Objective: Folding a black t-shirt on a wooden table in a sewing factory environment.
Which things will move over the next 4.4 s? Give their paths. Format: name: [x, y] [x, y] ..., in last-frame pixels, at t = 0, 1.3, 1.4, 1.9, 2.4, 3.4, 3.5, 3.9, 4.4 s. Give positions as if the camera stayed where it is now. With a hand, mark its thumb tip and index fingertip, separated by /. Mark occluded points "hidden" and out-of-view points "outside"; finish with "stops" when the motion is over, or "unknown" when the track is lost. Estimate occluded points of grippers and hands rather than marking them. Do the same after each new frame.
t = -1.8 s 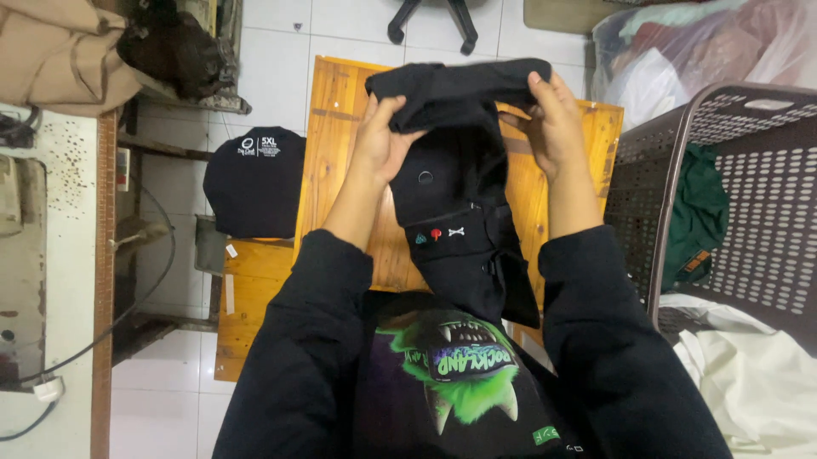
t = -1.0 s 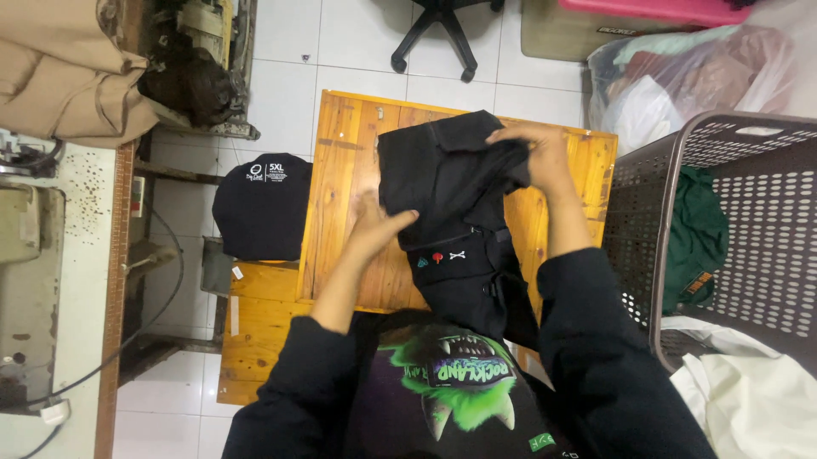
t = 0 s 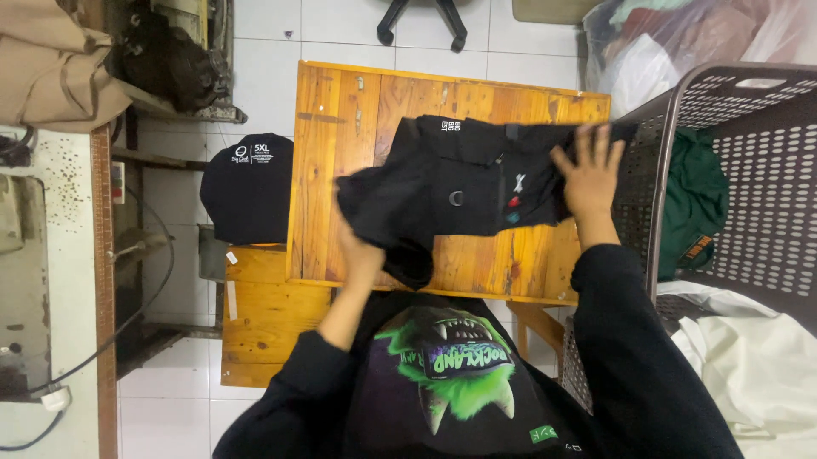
black cargo garment with pockets and an orange tag: [472, 185] [446, 177] [448, 178] [447, 174] [447, 176] [460, 165] [457, 168] [470, 168] [474, 170]
left hand: [379, 214]/[366, 196] [279, 225]/[284, 220] [291, 242]/[291, 225] [303, 226]/[285, 217] [298, 224]/[278, 217] [341, 214]/[315, 209] [348, 221]/[326, 210] [309, 230]/[309, 224] [332, 229]/[336, 231]
right hand: [558, 180]/[550, 154] [411, 194]/[403, 191] [414, 198]/[402, 191] [364, 220]/[358, 186] [342, 241]/[330, 216] [366, 209]/[360, 187] [374, 210]/[374, 177] [353, 256]/[339, 236] [358, 256]/[344, 237]

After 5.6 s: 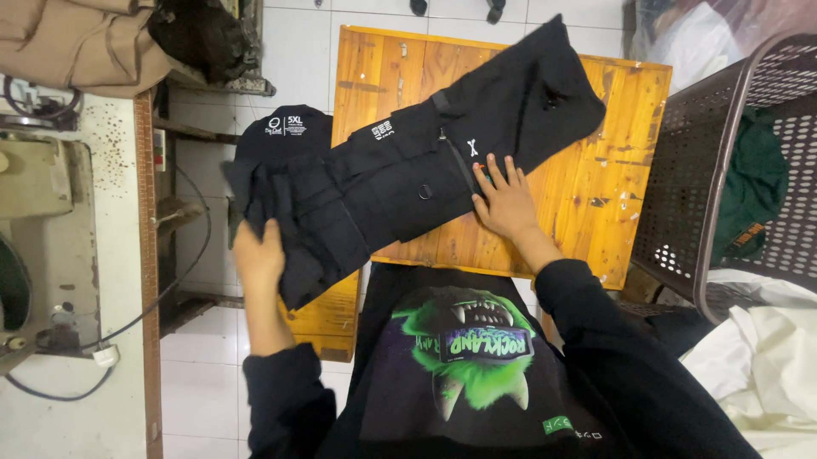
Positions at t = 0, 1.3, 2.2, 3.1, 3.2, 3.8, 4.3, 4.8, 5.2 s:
black cargo garment with pockets and an orange tag: [415, 166] [480, 200] [544, 191] [562, 193] [559, 196] [560, 197] [519, 220] [490, 187] [494, 188]
left hand: [270, 222]/[257, 221] [374, 196]/[353, 191] [499, 232]/[490, 215] [544, 232]/[546, 181] [541, 230]/[543, 179] [535, 206]/[511, 193] [457, 211]/[434, 161] [446, 191]/[424, 170] [439, 226]/[438, 188]
right hand: [472, 199]/[473, 169] [461, 190]/[460, 180] [535, 218]/[518, 190] [579, 188]/[600, 161] [576, 187]/[597, 159] [502, 272]/[523, 223] [559, 233]/[570, 203] [536, 201]/[556, 185] [532, 242]/[531, 220]

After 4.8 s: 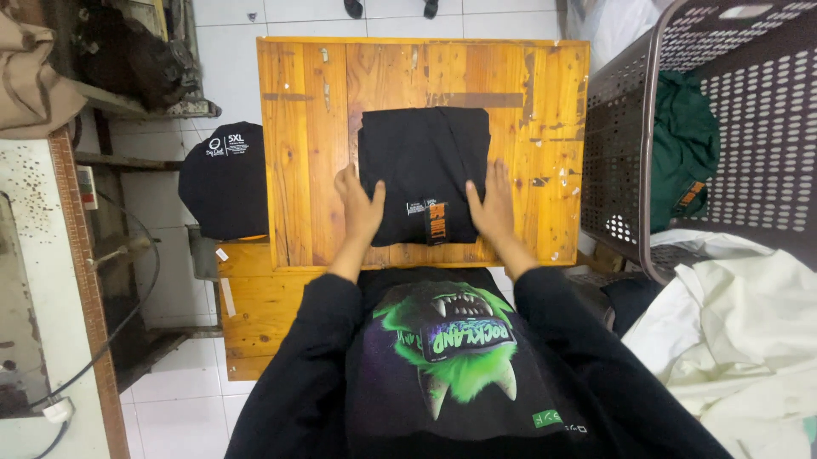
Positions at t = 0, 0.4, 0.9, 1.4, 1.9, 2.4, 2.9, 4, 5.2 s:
black cargo garment with pockets and an orange tag: [424, 176] [426, 176] [428, 183] [431, 185] [430, 184] [427, 188] [431, 155] [433, 187] [426, 176]
left hand: [382, 185]/[358, 167] [379, 222]/[371, 184] [377, 230]/[383, 195] [442, 228]/[458, 190] [454, 220]/[463, 183] [455, 244]/[468, 217] [407, 229]/[446, 205] [382, 153]/[372, 144] [392, 130]/[382, 127]
right hand: [469, 184]/[488, 165] [472, 225]/[467, 203] [454, 243]/[450, 220] [463, 236]/[463, 210] [450, 243]/[456, 220] [450, 171]/[462, 134] [486, 148]/[497, 126] [493, 130]/[489, 132] [456, 120]/[458, 105]

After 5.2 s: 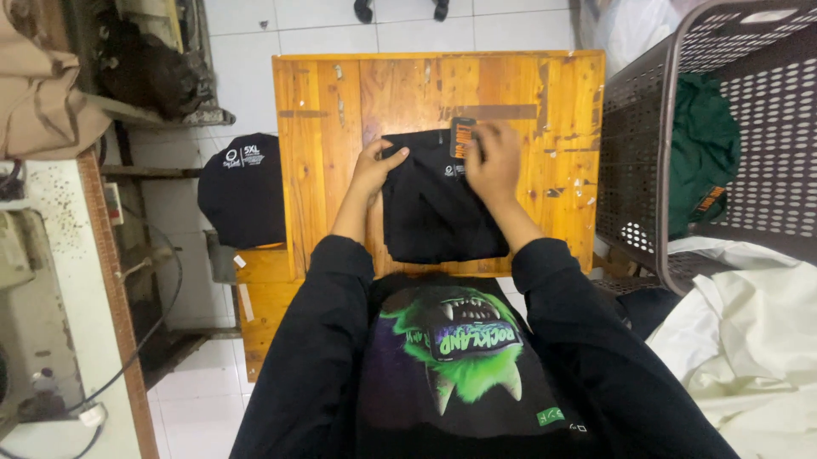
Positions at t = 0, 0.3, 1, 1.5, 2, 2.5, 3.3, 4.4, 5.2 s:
black cargo garment with pockets and an orange tag: [440, 198] [442, 197] [431, 196] [423, 199] [421, 201] [416, 204] [428, 201] [186, 211] [245, 192]
left hand: [406, 151]/[396, 148] [380, 150]/[386, 155] [389, 217]/[372, 211] [387, 229]/[374, 222] [379, 221]/[371, 222] [376, 216]/[350, 194] [386, 203]/[377, 190] [146, 225]/[143, 221] [219, 203]/[198, 191]
right hand: [471, 145]/[472, 131] [404, 162]/[410, 148] [408, 146]/[396, 125] [390, 152]/[398, 143] [394, 146]/[392, 127] [449, 120]/[461, 114] [467, 195]/[477, 191] [230, 214]/[240, 211] [293, 194]/[307, 195]

